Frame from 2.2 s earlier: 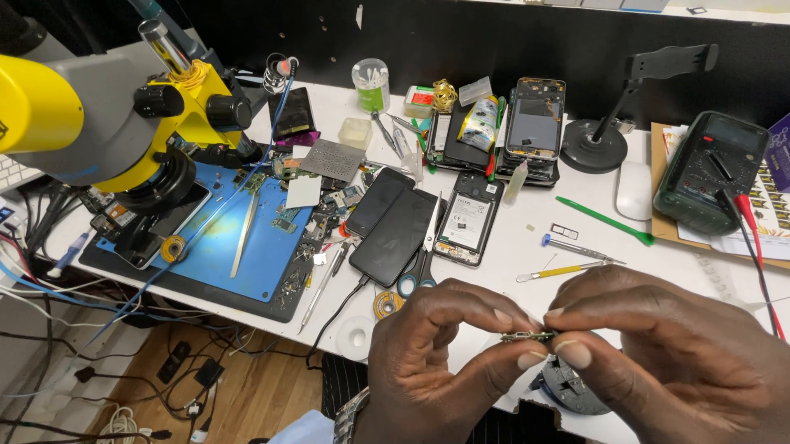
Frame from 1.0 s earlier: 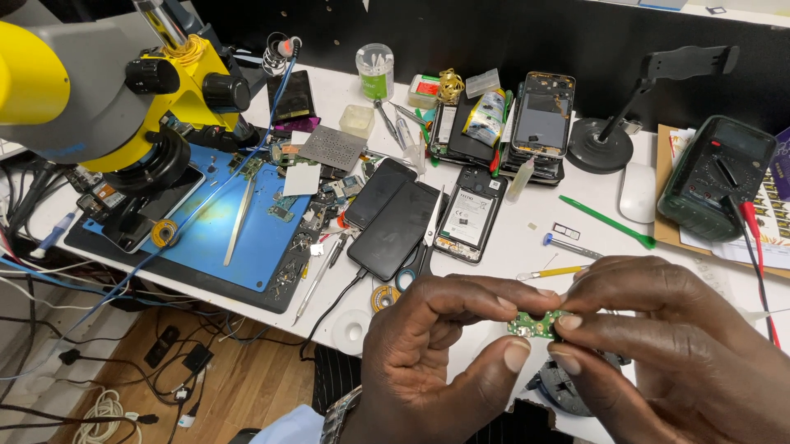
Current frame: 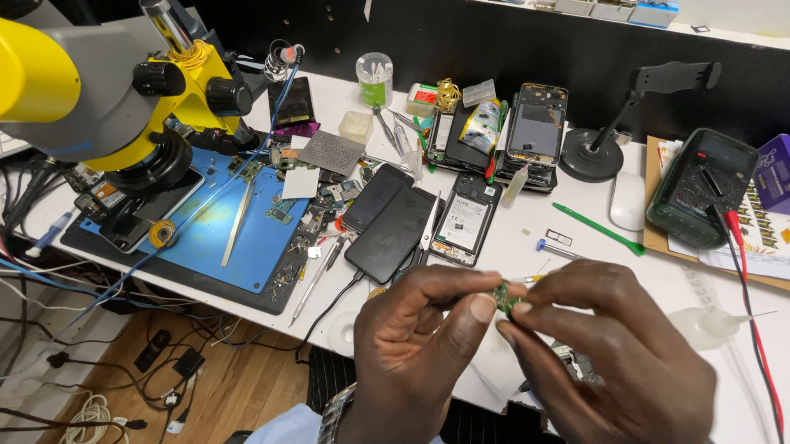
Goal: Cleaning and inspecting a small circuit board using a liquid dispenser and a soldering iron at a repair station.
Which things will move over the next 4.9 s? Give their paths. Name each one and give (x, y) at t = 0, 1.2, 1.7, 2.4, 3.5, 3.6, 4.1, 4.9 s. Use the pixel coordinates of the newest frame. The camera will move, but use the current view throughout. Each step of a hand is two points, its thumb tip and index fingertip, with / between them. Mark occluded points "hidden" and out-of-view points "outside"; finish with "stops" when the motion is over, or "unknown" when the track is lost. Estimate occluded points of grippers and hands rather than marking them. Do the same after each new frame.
small green circuit board: (506, 300) hidden (669, 113) (703, 117) (713, 116) (710, 118) (704, 134) (721, 130)
left hand: (493, 310)/(494, 285) (449, 223)/(452, 223) (678, 95)/(695, 69) (705, 85)/(719, 75) (719, 94)/(739, 68) (720, 98)/(738, 81) (717, 99)/(742, 81) (718, 106)/(729, 98)
right hand: (502, 327)/(523, 309) outside (653, 148)/(665, 116) (704, 168)/(707, 134) (700, 169)/(712, 135) (700, 169)/(705, 136) (717, 173)/(691, 152) (736, 177)/(727, 137)

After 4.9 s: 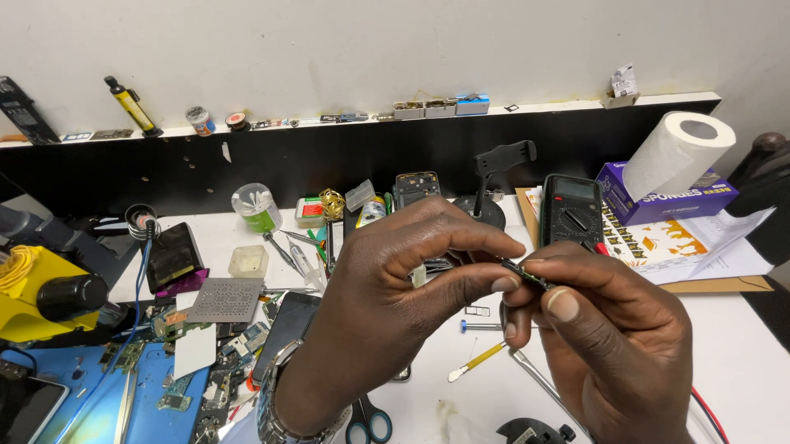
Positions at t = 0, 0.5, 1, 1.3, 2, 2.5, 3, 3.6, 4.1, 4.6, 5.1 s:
small green circuit board: (526, 274) (529, 264) (531, 268) (523, 265) (522, 261) (548, 266) (542, 278) (529, 280) (544, 271) (548, 284) (550, 294)
left hand: (507, 273)/(517, 253) (507, 277)/(518, 242) (505, 267)/(520, 252) (504, 270)/(514, 227) (498, 258)/(505, 225) (518, 271)/(502, 258) (529, 289)/(507, 269) (527, 290)/(500, 264) (540, 296)/(529, 241) (540, 294)/(547, 269) (526, 299)/(528, 291)
right hand: (559, 306)/(538, 266) (569, 278)/(541, 250) (563, 283)/(542, 251) (543, 309)/(548, 268) (533, 296)/(543, 266) (579, 267)/(577, 246) (562, 266)/(550, 231) (543, 269)/(532, 238) (570, 275)/(586, 248) (569, 305)/(592, 286) (572, 313)/(589, 298)

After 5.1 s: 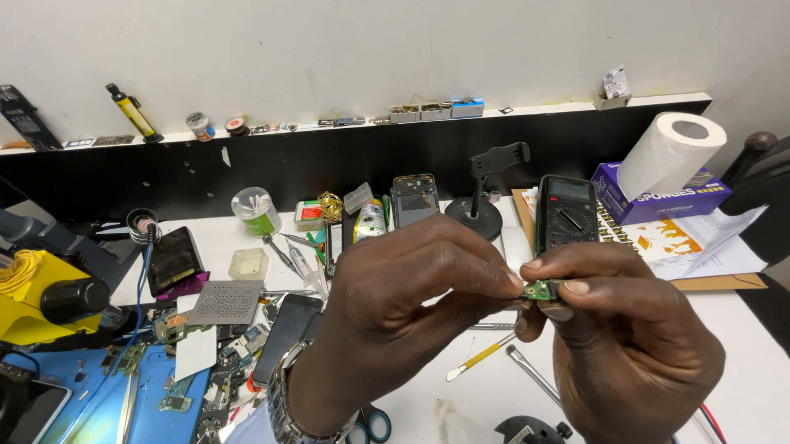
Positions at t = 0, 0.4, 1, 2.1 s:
small green circuit board: (536, 291) (524, 289) (520, 283) (507, 282)
left hand: (511, 295)/(513, 288) (497, 294)/(498, 227) (505, 285)/(514, 241) (480, 265)/(487, 248)
right hand: (559, 309)/(575, 294) (547, 299)/(555, 309) (541, 301)/(545, 279) (536, 290)/(540, 258)

